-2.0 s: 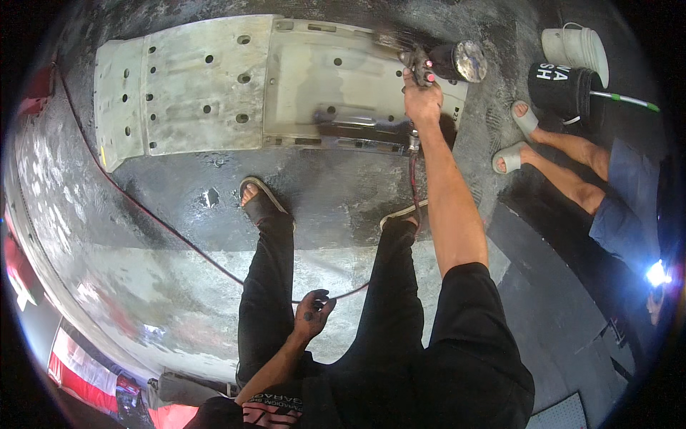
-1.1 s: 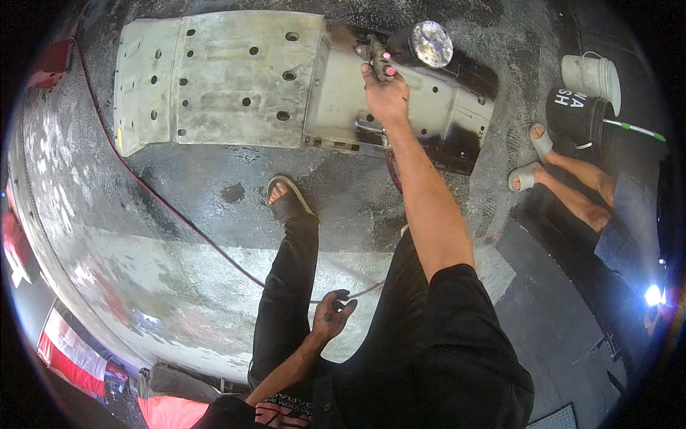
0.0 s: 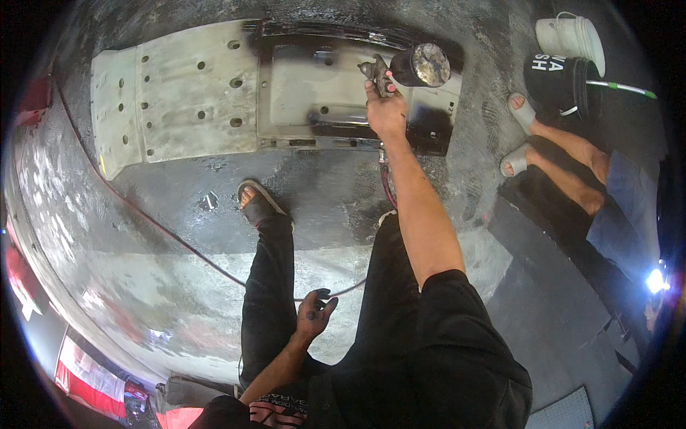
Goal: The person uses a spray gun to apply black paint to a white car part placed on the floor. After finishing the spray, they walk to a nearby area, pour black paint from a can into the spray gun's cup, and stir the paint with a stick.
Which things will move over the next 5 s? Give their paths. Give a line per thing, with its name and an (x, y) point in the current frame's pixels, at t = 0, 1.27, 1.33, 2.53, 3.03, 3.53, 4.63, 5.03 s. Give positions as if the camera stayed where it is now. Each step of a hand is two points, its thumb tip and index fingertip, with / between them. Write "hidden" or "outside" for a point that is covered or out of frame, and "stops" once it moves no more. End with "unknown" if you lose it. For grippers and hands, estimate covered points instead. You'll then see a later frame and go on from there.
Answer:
paint spray gun with black cup: (399, 73) (503, 115) (504, 115) (489, 122) (452, 110) (404, 99) (325, 110) (386, 123)
left hand: (337, 300)/(327, 292) (354, 300)/(343, 294) (354, 298)/(344, 292) (347, 300)/(337, 293) (336, 300)/(327, 292) (309, 293)/(300, 281) (294, 301)/(287, 292) (306, 305)/(297, 295)
right hand: (367, 84)/(378, 91) (481, 113)/(484, 118) (486, 109)/(487, 115) (468, 120)/(470, 123) (425, 111)/(430, 115) (371, 101)/(382, 107) (291, 127)/(305, 130) (352, 132)/(363, 136)

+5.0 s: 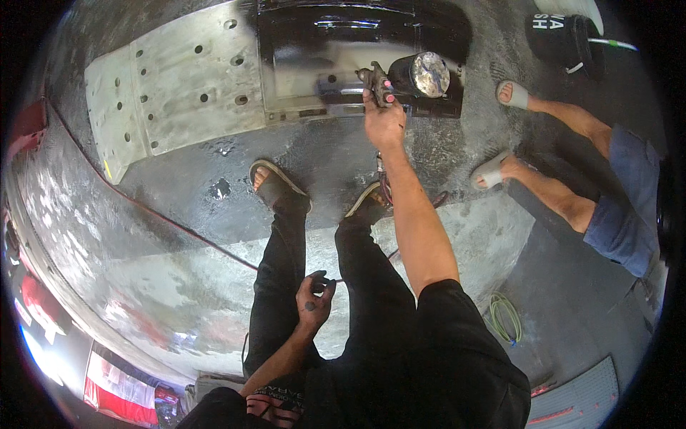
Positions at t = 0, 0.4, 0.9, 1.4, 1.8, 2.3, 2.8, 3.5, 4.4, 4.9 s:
paint spray gun with black cup: (399, 80) (437, 89) (468, 93) (493, 101) (503, 107) (495, 116) (454, 109) (384, 107) (325, 116) (334, 137)
left hand: (333, 283)/(323, 273) (340, 283)/(331, 273) (348, 280)/(339, 273) (352, 278)/(344, 271) (352, 278)/(343, 272) (328, 283)/(320, 277) (302, 285)/(294, 278) (287, 289)/(278, 282) (269, 293)/(262, 285) (282, 297)/(275, 287)
right hand: (365, 92)/(377, 96) (407, 95)/(416, 101) (442, 94)/(452, 103) (471, 98)/(475, 103) (485, 106)/(488, 116) (474, 115)/(477, 126) (426, 112)/(434, 116) (350, 116)/(362, 117) (292, 131)/(300, 130) (299, 155)/(314, 153)

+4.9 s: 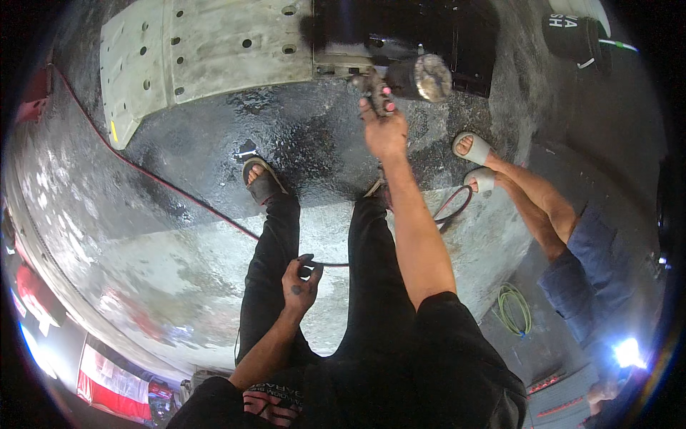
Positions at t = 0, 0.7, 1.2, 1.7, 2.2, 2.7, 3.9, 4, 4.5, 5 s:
paint spray gun with black cup: (398, 86) (448, 102) (501, 122) (495, 99) (401, 92) (349, 117) (241, 148) (226, 148) (183, 151) (293, 134)
left hand: (320, 268)/(310, 257) (323, 266)/(314, 258) (324, 267)/(315, 259) (321, 267)/(313, 260) (303, 264)/(294, 255) (257, 267)/(251, 256) (215, 267)/(210, 258) (215, 268)/(210, 259) (213, 268)/(210, 258) (206, 263)/(204, 252)
right hand: (362, 100)/(372, 103) (418, 108)/(426, 116) (478, 119)/(486, 133) (466, 97)/(473, 110) (366, 104)/(376, 112) (314, 129)/(325, 130) (213, 157)/(226, 159) (198, 160)/(213, 163) (162, 171)/(175, 168) (262, 133)/(279, 138)

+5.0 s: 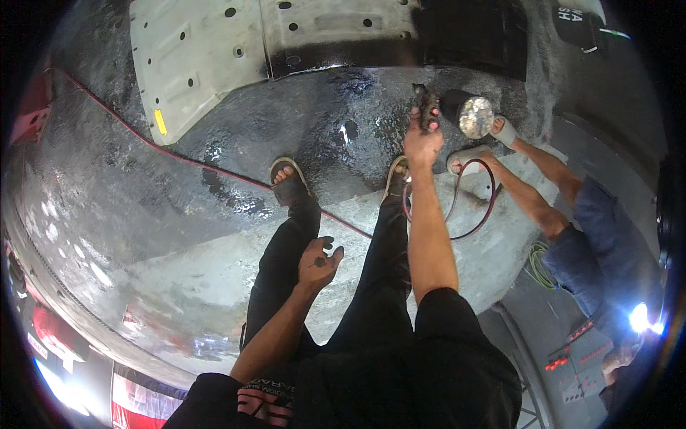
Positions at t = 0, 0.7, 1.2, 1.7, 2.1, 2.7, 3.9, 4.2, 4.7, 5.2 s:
paint spray gun with black cup: (443, 112) (400, 79) (307, 90) (357, 63) (437, 58) (459, 40) (304, 32) (400, 29) (469, 27) (433, 2)
left hand: (341, 251)/(330, 241) (341, 250)/(330, 241) (315, 239)/(306, 232) (313, 236)/(305, 229) (317, 226)/(312, 221) (323, 214)/(314, 210) (263, 214)/(256, 206) (281, 206)/(273, 198) (291, 207)/(284, 200) (286, 210)/(278, 202)
right hand: (413, 109)/(421, 115) (362, 87)/(372, 91) (274, 115)/(290, 112) (321, 80)/(336, 84) (405, 61)/(415, 71) (426, 35)/(434, 50) (269, 49)/(283, 51) (365, 34)/(380, 45) (439, 24)/(448, 39) (397, 1)/(409, 16)

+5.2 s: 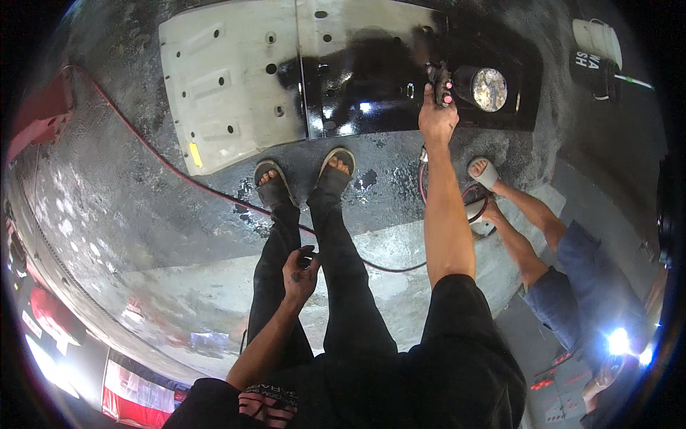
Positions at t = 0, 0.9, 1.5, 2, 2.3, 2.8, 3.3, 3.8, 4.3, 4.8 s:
paint spray gun with black cup: (458, 87) (334, 87) (395, 49) (463, 57) (489, 57) (479, 33) (412, 14) (329, 18) (368, 2) (328, 45)
left hand: (317, 257)/(310, 249) (312, 264)/(305, 257) (322, 256)/(316, 250) (330, 251)/(323, 246) (328, 249)/(322, 243) (325, 249)/(318, 243) (314, 253)/(308, 248) (307, 252)/(301, 247) (300, 253)/(295, 248) (293, 258)/(288, 253)
right hand: (427, 86)/(434, 96) (300, 105)/(320, 110) (359, 59)/(374, 65) (437, 58)/(444, 69) (461, 55)/(469, 66) (448, 33)/(456, 44) (369, 24)/(390, 35) (291, 39)/(315, 48) (325, 20)/(351, 28) (294, 67)/(318, 71)

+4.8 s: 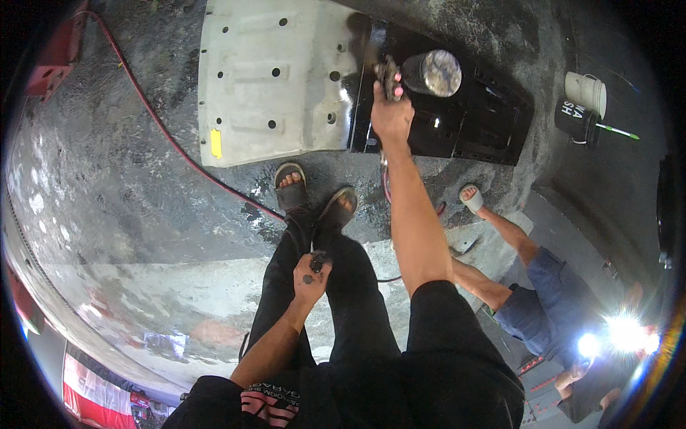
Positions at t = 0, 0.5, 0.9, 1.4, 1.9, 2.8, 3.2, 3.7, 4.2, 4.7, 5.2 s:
paint spray gun with black cup: (408, 76) (373, 188) (396, 213) (369, 217) (363, 226) (314, 223) (272, 230) (245, 235) (248, 220) (212, 219) (224, 218)
left hand: (330, 263)/(322, 257) (317, 273)/(312, 265) (265, 302)/(262, 290) (229, 295)/(223, 286) (222, 295)/(217, 286) (211, 291)/(208, 281) (197, 290)/(195, 279) (199, 303)/(197, 293) (181, 305)/(178, 295) (178, 294)/(176, 286) (177, 295)/(175, 286)
right hand: (376, 85)/(389, 94) (350, 196)/(358, 194) (368, 215)/(374, 217) (338, 213)/(345, 219) (331, 219)/(337, 225) (283, 220)/(297, 222) (247, 230)/(262, 232) (222, 238)/(234, 239) (223, 219)/(234, 221) (192, 220)/(202, 220) (205, 218)/(213, 222)

